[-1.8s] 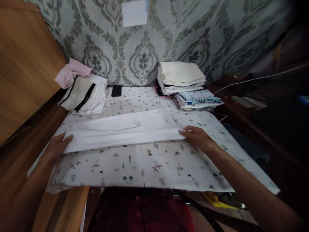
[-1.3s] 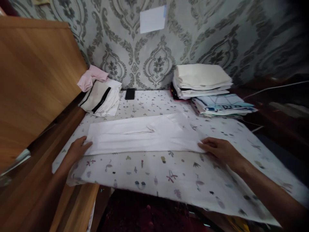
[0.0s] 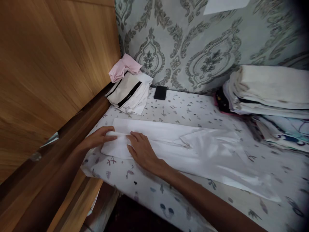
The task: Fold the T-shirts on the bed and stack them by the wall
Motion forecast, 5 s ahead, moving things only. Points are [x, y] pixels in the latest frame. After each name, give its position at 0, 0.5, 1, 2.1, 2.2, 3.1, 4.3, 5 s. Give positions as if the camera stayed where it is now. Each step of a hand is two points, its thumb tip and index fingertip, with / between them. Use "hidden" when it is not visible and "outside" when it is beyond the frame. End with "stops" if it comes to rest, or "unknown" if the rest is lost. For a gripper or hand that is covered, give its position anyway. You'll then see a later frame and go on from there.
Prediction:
left hand: [118, 137]/[113, 137] [111, 138]/[109, 139] [114, 135]/[116, 134] [113, 133]/[112, 121] [109, 132]/[110, 121] [111, 136]/[109, 134] [109, 137]/[108, 132] [121, 143]/[120, 131]
right hand: [128, 145]/[125, 138] [129, 140]/[129, 143] [127, 138]/[126, 138] [117, 134]/[117, 135] [118, 135]/[117, 137] [122, 144]/[116, 138] [159, 162]/[152, 159] [250, 178]/[238, 167]

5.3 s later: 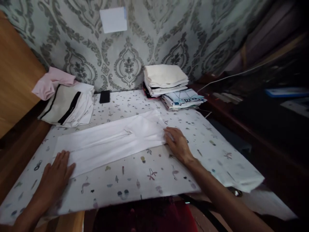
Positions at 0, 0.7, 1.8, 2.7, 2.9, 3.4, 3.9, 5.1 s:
white T-shirt: [116, 140] [113, 141] [124, 137] [118, 134] [118, 137] [119, 137] [120, 136] [117, 139]
left hand: [72, 164]/[69, 152] [144, 141]/[146, 128] [154, 121]/[153, 123] [145, 118]/[146, 117] [143, 116]/[141, 116] [150, 127]/[149, 117] [150, 129]/[150, 118] [46, 143]/[49, 140]
right hand: [167, 135]/[163, 130] [179, 138]/[176, 132] [166, 146]/[164, 146] [170, 142]/[166, 144] [171, 141]/[167, 143] [205, 135]/[198, 132] [183, 139]/[179, 134] [129, 139]/[129, 129]

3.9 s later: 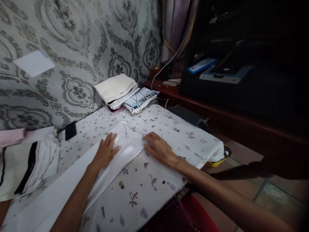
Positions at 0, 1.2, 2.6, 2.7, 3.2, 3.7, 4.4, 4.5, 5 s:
white T-shirt: [82, 177] [89, 177] [78, 184] [76, 184] [97, 164] [101, 162] [103, 160] [102, 161] [104, 164]
left hand: [118, 147]/[116, 135] outside/[3, 228] [5, 213]/[13, 200] [9, 203]/[20, 190] [84, 152]/[83, 155] [83, 157]/[86, 153] [83, 156]/[87, 152] [85, 162]/[89, 159] [88, 167]/[93, 165]
right hand: [146, 144]/[142, 140] [98, 171]/[98, 158] outside outside [91, 196]/[89, 189] [88, 191]/[90, 191] [97, 182]/[94, 177] [97, 182]/[94, 177] [96, 163]/[95, 164]

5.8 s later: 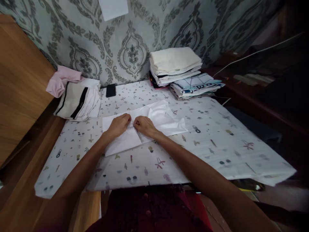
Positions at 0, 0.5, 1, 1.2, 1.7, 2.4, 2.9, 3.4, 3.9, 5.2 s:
left hand: [128, 121]/[130, 122] [127, 118]/[128, 117] [125, 112]/[127, 112] [126, 112]/[127, 113] [125, 116]/[128, 114] [128, 134]/[131, 129] [135, 141]/[135, 129] [114, 126]/[112, 118] [105, 119]/[105, 119] [109, 158]/[112, 155]
right hand: [136, 124]/[134, 126] [137, 125]/[135, 127] [138, 124]/[135, 127] [138, 125]/[136, 127] [140, 123]/[138, 125] [139, 129]/[136, 131] [126, 127]/[123, 121] [122, 135]/[124, 124] [119, 127]/[122, 117] [119, 127]/[122, 118]

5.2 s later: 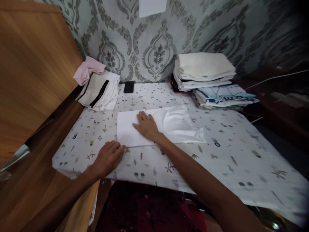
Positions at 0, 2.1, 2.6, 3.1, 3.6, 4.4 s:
white T-shirt: [155, 126] [181, 121] [184, 122] [185, 122] [175, 126] [174, 126]
left hand: [121, 150]/[124, 148] [197, 121]/[195, 114] [183, 138]/[180, 141] [192, 143]/[192, 134] [165, 109]/[166, 106] [165, 110]/[165, 107]
right hand: [134, 123]/[137, 115] [197, 101]/[191, 103] [195, 109]/[194, 104] [198, 111]/[192, 105] [176, 112]/[178, 107] [173, 113]/[174, 106]

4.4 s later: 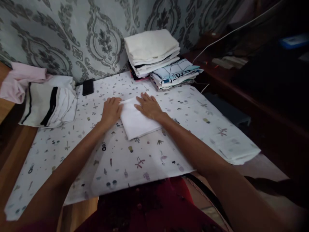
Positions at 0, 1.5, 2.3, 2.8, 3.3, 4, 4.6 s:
white T-shirt: [139, 118] [114, 136] [121, 135] [155, 43] [149, 42] [150, 45] [148, 44]
left hand: [123, 106]/[124, 102] [91, 131]/[92, 130] [107, 129]/[103, 123] [135, 47]/[131, 36] [135, 49]/[129, 41] [139, 61]/[135, 55] [54, 114]/[52, 112]
right hand: [134, 105]/[135, 98] [115, 108]/[116, 105] [124, 115]/[127, 112] [166, 34]/[164, 34] [165, 32]/[165, 26] [143, 45]/[147, 37] [123, 71]/[121, 72]

